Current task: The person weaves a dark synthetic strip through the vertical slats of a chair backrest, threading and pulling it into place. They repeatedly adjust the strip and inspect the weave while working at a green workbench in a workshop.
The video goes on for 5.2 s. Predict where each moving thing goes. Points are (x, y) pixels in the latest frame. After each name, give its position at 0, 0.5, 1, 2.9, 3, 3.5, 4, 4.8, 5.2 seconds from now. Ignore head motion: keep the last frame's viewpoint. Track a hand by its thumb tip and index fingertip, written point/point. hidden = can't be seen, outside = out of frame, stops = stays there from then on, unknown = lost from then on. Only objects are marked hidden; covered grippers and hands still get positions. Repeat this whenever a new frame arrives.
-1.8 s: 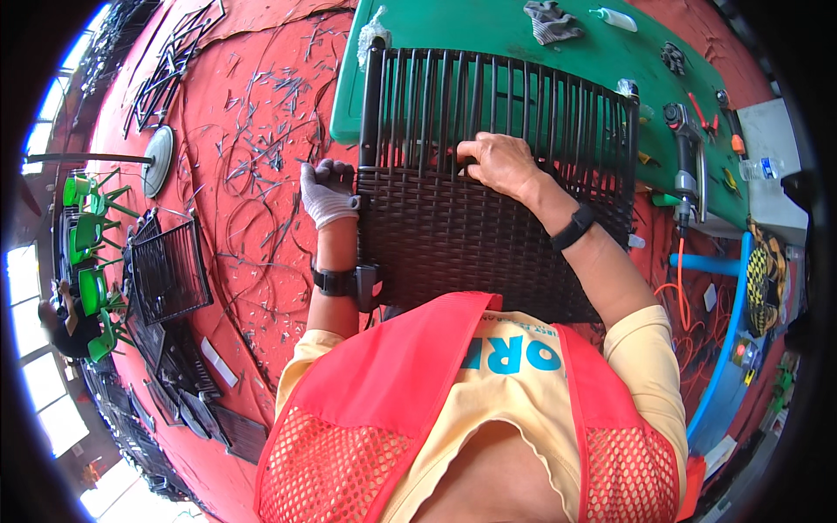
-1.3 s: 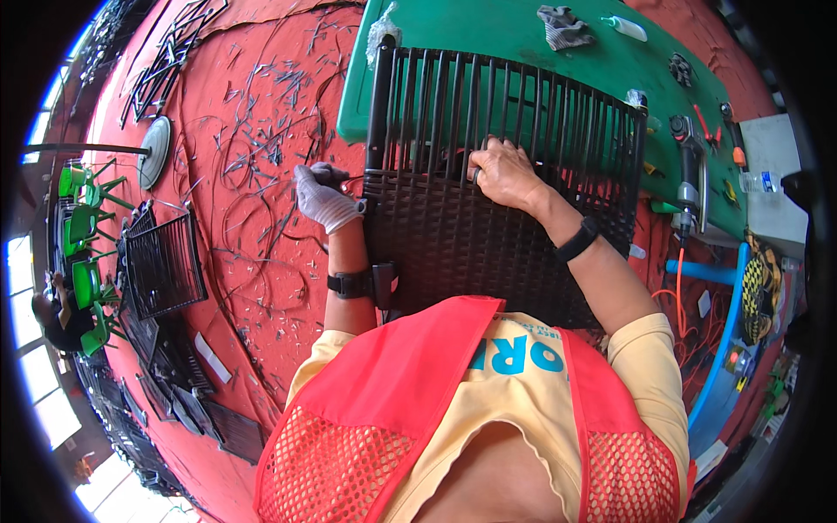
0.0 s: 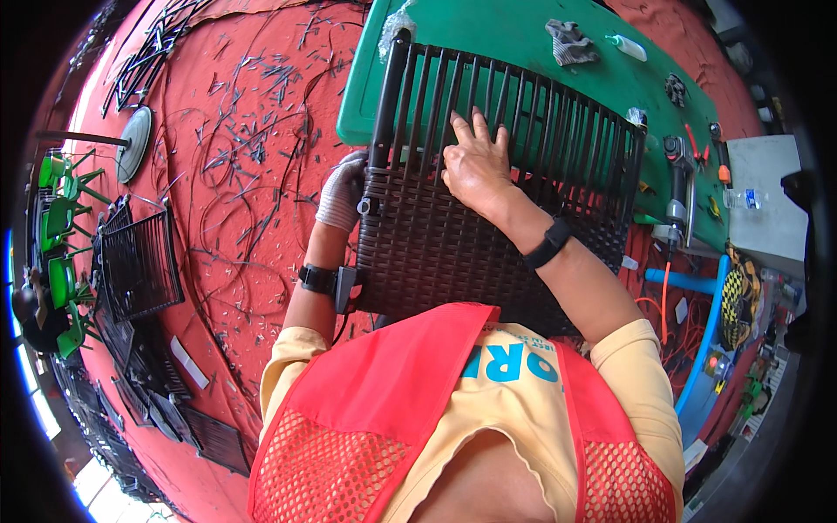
dark synthetic weaving strip: (365, 167) (367, 170) (319, 180) hidden hidden hidden hidden (366, 159) (364, 158)
left hand: (362, 161)/(378, 149) (356, 164)/(366, 161) (336, 173)/(342, 176) (502, 217)/(478, 205) (502, 218)/(479, 208) (482, 222)/(478, 177) (451, 201)/(431, 173) (353, 153)/(378, 159) (346, 151)/(359, 154)
right hand: (455, 167)/(455, 166) (452, 163)/(458, 170) (472, 166)/(475, 163) (537, 240)/(550, 213) (537, 241)/(549, 216) (591, 224)/(611, 200) (576, 226)/(593, 203) (414, 230)/(408, 186) (418, 228)/(408, 186)

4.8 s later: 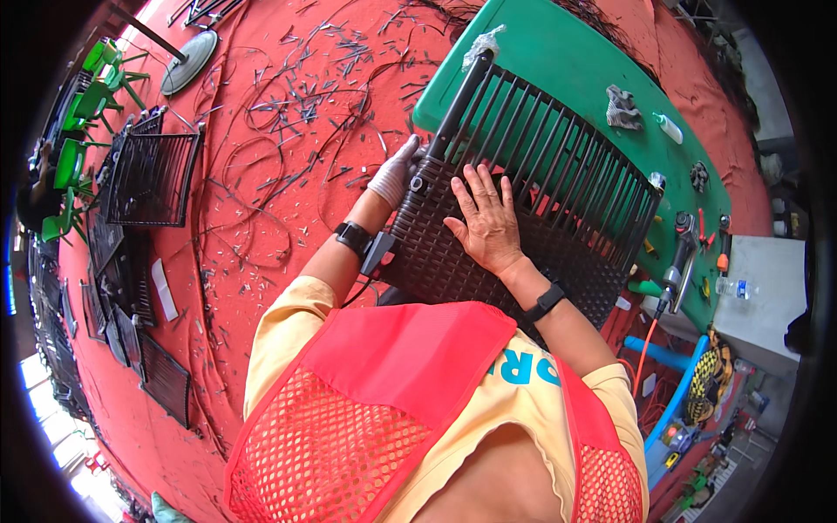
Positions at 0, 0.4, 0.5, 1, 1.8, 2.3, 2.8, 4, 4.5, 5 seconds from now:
dark synthetic weaving strip: (421, 148) (419, 147) (419, 146) (400, 152) (459, 170) (473, 171) (476, 142) (565, 164) (644, 31) (547, 175)
left hand: (412, 138)/(432, 151) (405, 134)/(416, 142) (406, 132)/(414, 140) (380, 128)/(392, 138) (456, 154)/(452, 152) (459, 157)/(461, 152) (445, 149)/(447, 145) (483, 158)/(477, 153) (471, 162)/(464, 160) (479, 163)/(475, 164)
right hand: (447, 221)/(456, 180) (451, 221)/(457, 180) (450, 222)/(456, 181) (443, 224)/(450, 185) (456, 203)/(467, 177) (489, 165)/(487, 155) (493, 165)/(497, 142) unknown

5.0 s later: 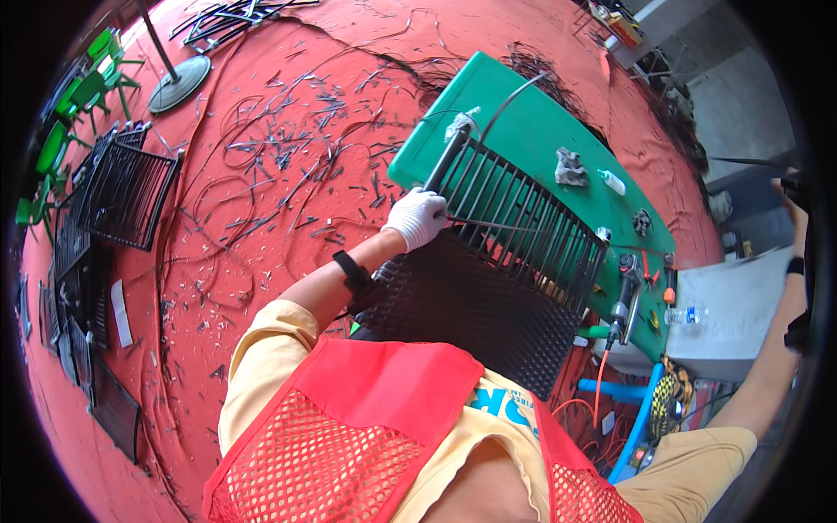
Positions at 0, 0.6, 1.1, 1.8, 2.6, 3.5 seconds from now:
dark synthetic weaving strip: (504, 226) (470, 203) (443, 175) (437, 161) (431, 176) (473, 168)
left hand: (443, 218)/(439, 218) (442, 211)/(437, 211) (433, 191)/(426, 198) (425, 186)/(419, 190) (423, 209)/(424, 207) (428, 189)/(441, 189)
right hand: (776, 165)/(780, 171) outside (488, 192)/(475, 199) (458, 210)/(448, 203) (444, 205)/(435, 193) (449, 227)/(454, 223)

